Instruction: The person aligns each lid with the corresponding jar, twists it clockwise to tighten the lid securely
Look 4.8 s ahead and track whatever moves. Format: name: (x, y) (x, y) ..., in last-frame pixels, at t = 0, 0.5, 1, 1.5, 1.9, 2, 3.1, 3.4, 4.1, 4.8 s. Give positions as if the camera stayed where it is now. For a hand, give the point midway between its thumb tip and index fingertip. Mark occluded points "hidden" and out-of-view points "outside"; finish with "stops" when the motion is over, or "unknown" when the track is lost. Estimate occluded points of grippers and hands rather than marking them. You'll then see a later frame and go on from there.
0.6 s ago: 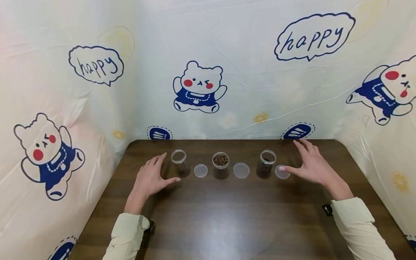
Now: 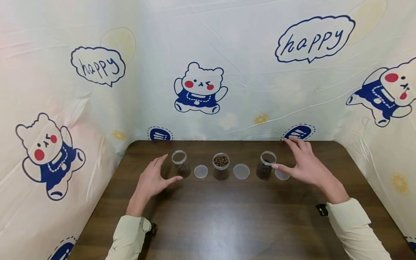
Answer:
left hand: (167, 166) (170, 165) (171, 164) (175, 164) stops
right hand: (275, 153) (261, 151) (247, 155) (233, 159) (223, 162) (219, 164) (188, 174) (186, 176) (187, 174) (189, 177)

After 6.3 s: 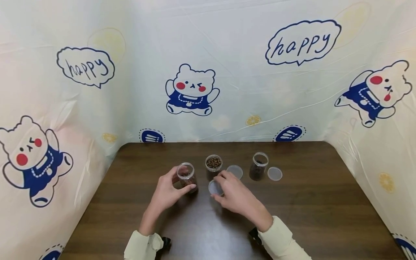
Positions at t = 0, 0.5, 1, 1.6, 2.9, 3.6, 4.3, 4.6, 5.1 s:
clear plastic jar with dark reddish contents: (187, 177) (201, 185) (208, 189) (214, 190) stops
round translucent plastic lid: (216, 188) (232, 189) (239, 194) (238, 196) (238, 197) (238, 187) (236, 185) (233, 182) (227, 183)
left hand: (185, 178) (199, 186) (206, 189) (213, 190) stops
right hand: (206, 188) (222, 189) (230, 194) (229, 196) (232, 199) (231, 187) (228, 186) (223, 184) (218, 185)

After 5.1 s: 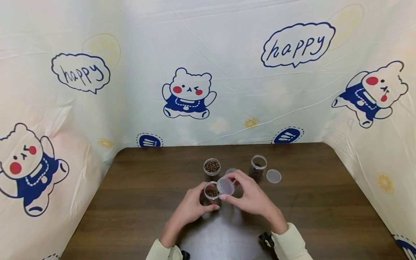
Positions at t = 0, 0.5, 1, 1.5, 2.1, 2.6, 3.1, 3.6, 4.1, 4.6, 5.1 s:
round translucent plastic lid: (226, 186) (217, 187) (213, 188) stops
right hand: (216, 189) (207, 189) (205, 191) (205, 191) (205, 193) (206, 189) (204, 191) (205, 188) (202, 191) stops

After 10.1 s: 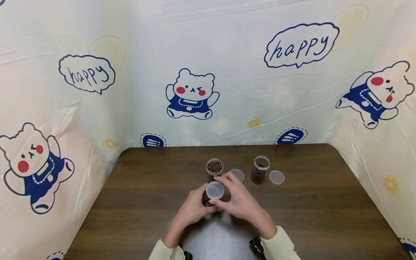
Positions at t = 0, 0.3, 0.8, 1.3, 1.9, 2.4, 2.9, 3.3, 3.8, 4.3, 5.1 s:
clear plastic jar with dark reddish contents: (215, 199) (215, 199) (215, 200) (215, 199) (215, 199) (215, 199) (215, 200) (214, 199) (214, 199) (214, 200) (207, 196)
round translucent plastic lid: (215, 190) (215, 190) (215, 190) (215, 190) (215, 190) (215, 190) (215, 190) (214, 191) (215, 190) (214, 191) (206, 188)
left hand: (213, 199) (212, 199) (214, 199) (212, 199) (213, 199) (213, 199) (212, 199) (212, 199) (212, 200) (211, 200) (204, 196)
right hand: (206, 191) (205, 192) (208, 190) (205, 192) (206, 190) (208, 190) (205, 192) (205, 194) (206, 194) (207, 196) (197, 191)

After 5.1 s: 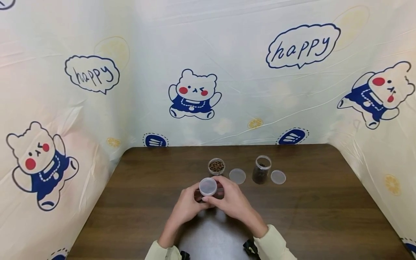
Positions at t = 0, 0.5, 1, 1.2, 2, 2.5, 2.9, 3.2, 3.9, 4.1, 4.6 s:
clear plastic jar with dark reddish contents: (209, 195) (195, 187) (183, 180) (180, 178) (175, 173) stops
round translucent plastic lid: (208, 186) (193, 178) (181, 172) (178, 169) (173, 166) stops
left hand: (206, 195) (192, 188) (179, 181) (175, 179) (171, 175) (169, 174) (170, 175) (168, 175) (166, 171) (164, 170) (170, 162)
right hand: (200, 190) (187, 182) (176, 176) (174, 173) (170, 169) (170, 169) (170, 170) (173, 170) (179, 170) (184, 169) (212, 160)

